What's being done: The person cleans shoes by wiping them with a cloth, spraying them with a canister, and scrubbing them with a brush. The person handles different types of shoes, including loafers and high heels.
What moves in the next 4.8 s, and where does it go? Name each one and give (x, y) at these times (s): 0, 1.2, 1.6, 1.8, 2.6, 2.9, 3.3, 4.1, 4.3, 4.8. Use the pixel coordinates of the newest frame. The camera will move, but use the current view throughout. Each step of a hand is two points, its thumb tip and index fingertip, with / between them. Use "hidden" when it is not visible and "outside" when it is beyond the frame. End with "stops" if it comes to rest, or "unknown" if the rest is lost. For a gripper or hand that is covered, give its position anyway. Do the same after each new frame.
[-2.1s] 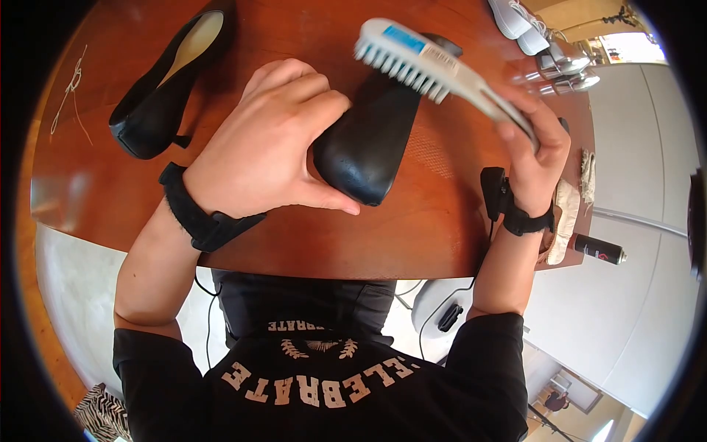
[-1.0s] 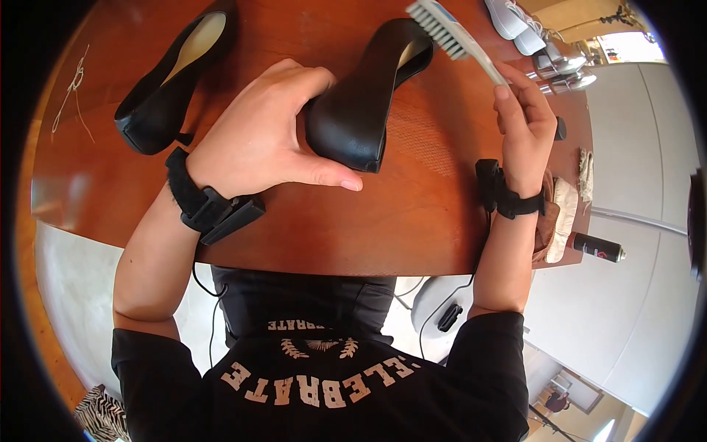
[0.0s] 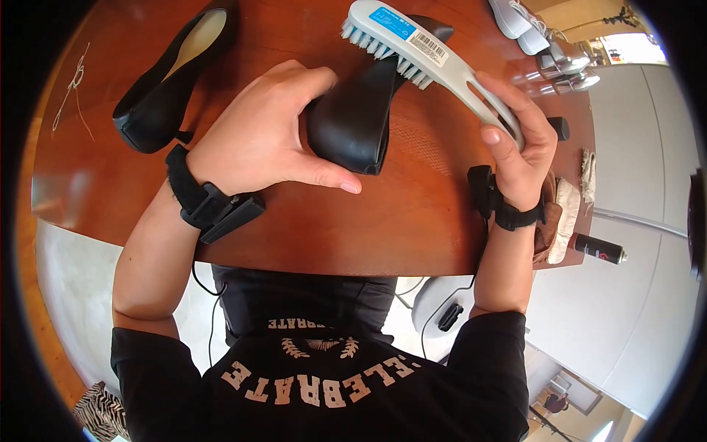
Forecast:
black high-heeled shoe: (365, 97) (377, 109) (377, 107) (376, 109) (370, 92) (375, 89) (377, 98) (377, 120) (374, 97) (381, 61)
white scrub brush with blue label: (440, 62) (487, 49) (483, 45) (464, 46) (477, 43) (482, 44) (484, 45) (465, 66) (482, 47) (469, 47)
left hand: (349, 188)/(328, 105) (332, 189)/(342, 110) (332, 189)/(341, 109) (334, 189)/(341, 109) (349, 183)/(340, 96) (352, 182)/(342, 94) (344, 190)/(342, 105) (331, 194)/(344, 110) (342, 187)/(340, 104) (340, 99)/(351, 77)
right hand: (475, 127)/(483, 78) (537, 84)/(532, 79) (516, 81)/(519, 82) (507, 86)/(509, 74) (508, 79)/(502, 67) (508, 78)/(503, 67) (512, 81)/(513, 70) (525, 102)/(522, 86) (523, 82)/(520, 77) (482, 84)/(486, 78)

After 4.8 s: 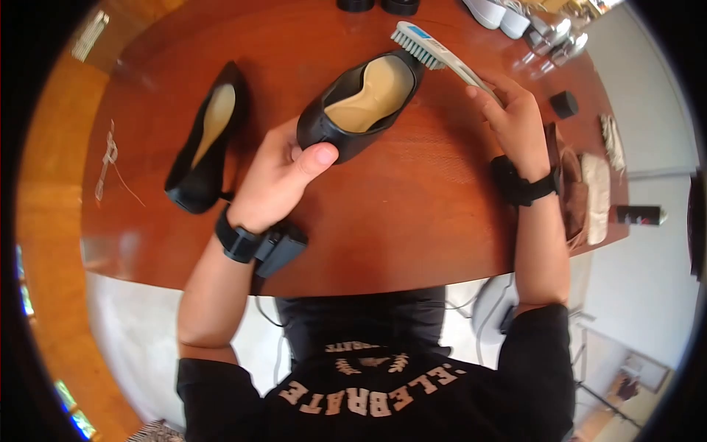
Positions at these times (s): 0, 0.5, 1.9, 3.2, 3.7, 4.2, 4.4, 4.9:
black high-heeled shoe: (362, 105) (352, 92) (318, 85) (350, 87) (370, 111) (367, 106) (365, 106) (357, 104)
white scrub brush with blue label: (446, 57) (449, 70) (403, 102) (462, 65) (453, 75) (462, 74) (475, 67) (455, 79)
left hand: (333, 150)/(347, 122) (244, 92)/(324, 97) (240, 92)/(330, 111) (253, 92)/(345, 116) (266, 107)/(324, 100) (263, 105)/(319, 97) (261, 104)/(316, 93) (250, 103)/(306, 91)
right hand: (467, 89)/(473, 81) (474, 96)/(474, 86) (449, 139)/(440, 94) (477, 96)/(471, 76) (473, 99)/(470, 76) (483, 97)/(483, 79) (490, 93)/(495, 76) (475, 99)/(475, 86)

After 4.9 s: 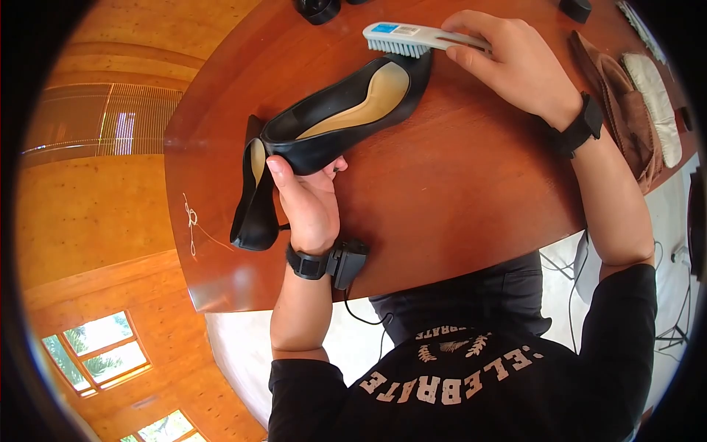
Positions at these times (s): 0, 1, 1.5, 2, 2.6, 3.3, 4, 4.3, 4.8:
black high-heeled shoe: (349, 113) (346, 112) (376, 132) (388, 140) (387, 139) (388, 137) (404, 147) (410, 156) (398, 151)
white scrub brush with blue label: (426, 39) (433, 30) (438, 25) (436, 27) (431, 26) (470, 15) (439, 35) (431, 71) (431, 74)
left hand: (255, 161)/(303, 122) (255, 164)/(295, 123) (373, 228)/(336, 144) (402, 242)/(362, 157) (401, 242)/(360, 157) (401, 241)/(362, 156) (410, 247)/(372, 161) (413, 250)/(375, 164) (410, 249)/(366, 160)
right hand: (456, 49)/(454, 33) (451, 40)/(458, 25) (467, 13)/(465, 15) (458, 16)/(461, 13) (460, 3)/(463, 22) outside/(489, 13) (462, 33)/(465, 28) (460, 89)/(456, 58) (470, 71)/(461, 51)

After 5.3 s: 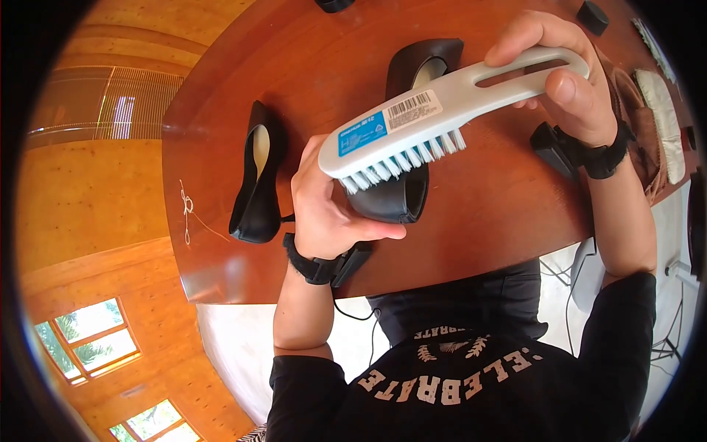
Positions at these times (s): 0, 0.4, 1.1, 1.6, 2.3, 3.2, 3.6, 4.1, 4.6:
black high-heeled shoe: (407, 83) (393, 123) (384, 115) (363, 104) (350, 105) (345, 102) (344, 98) (338, 93) (336, 92)
white scrub brush with blue label: (453, 104) (451, 26) (452, 22) (453, 25) (443, 34) (445, 34) (448, 30) stops
left hand: (412, 236)/(365, 137) (399, 220)/(354, 140) (366, 205)/(335, 125) (290, 165)/(313, 116) (260, 145)/(309, 113) (253, 139)/(308, 109) (250, 135)/(304, 106) (244, 137)/(304, 107) (248, 137)/(311, 115)
right hand: (549, 89)/(496, 61) (482, 20)/(478, 24) (482, 18)/(481, 23) (479, 27)/(482, 29) (470, 45)/(465, 30) (471, 48)/(469, 30) (471, 48)/(471, 30) (473, 43)/(471, 27) (472, 50)/(476, 38)

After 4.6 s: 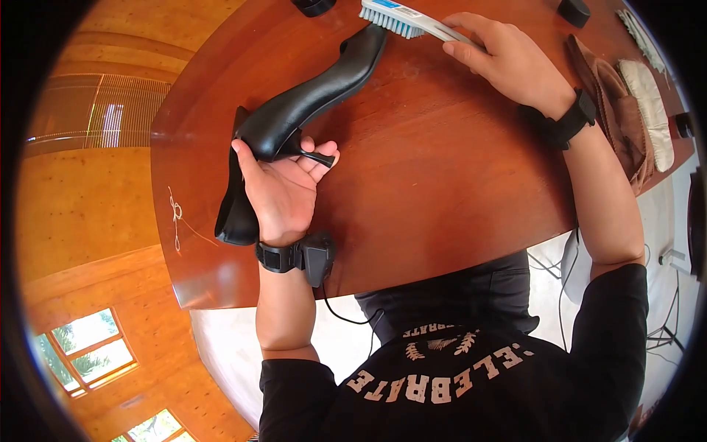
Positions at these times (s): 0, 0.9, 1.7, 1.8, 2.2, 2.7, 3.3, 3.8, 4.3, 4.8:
black high-heeled shoe: (314, 95) (315, 95) (314, 93) (314, 92) (315, 90) (335, 81) (343, 102) (341, 107) (336, 110) (329, 112)
white scrub brush with blue label: (423, 23) (416, 32) (407, 28) (398, 38) (391, 50) (372, 110) (405, 13) (419, 35) (427, 35) (418, 41)
left hand: (231, 142)/(291, 118) (235, 141)/(298, 120) (237, 141)/(306, 116) (237, 140)/(307, 114) (238, 139)/(313, 109) (249, 137)/(324, 105) (265, 144)/(309, 108) (261, 151)/(296, 110) (249, 158)/(280, 116) (237, 159)/(266, 121)
right hand: (446, 47)/(452, 35) (444, 67)/(450, 60) (444, 71)/(437, 42) (441, 78)/(436, 50) (438, 91)/(428, 61) (436, 123)/(407, 89) (442, 45)/(446, 29) (455, 52)/(454, 42) (459, 51)/(456, 38) (450, 55)/(451, 44)

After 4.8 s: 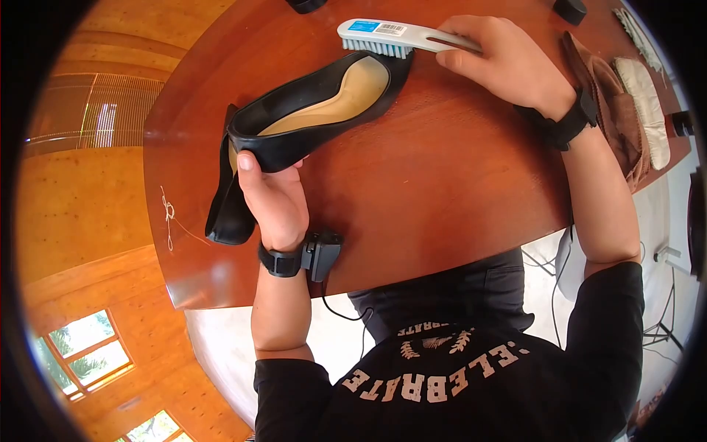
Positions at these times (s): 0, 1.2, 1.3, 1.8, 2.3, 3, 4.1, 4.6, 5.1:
white scrub brush with blue label: (411, 38) (419, 35) (429, 28) (411, 28) (417, 23) (410, 29) (418, 31) (405, 28) (406, 29)
left hand: (228, 157)/(257, 118) (228, 141)/(267, 112) (230, 140)/(272, 114) (237, 139)/(297, 113) (240, 136)/(297, 113) stops
right hand: (444, 52)/(445, 40) (447, 56)/(456, 47) (453, 47)/(465, 40) (445, 52)/(454, 41) (449, 49)/(462, 44) (445, 57)/(447, 39) (445, 26)/(450, 59) (442, 43)/(445, 44) (445, 52)/(442, 39)

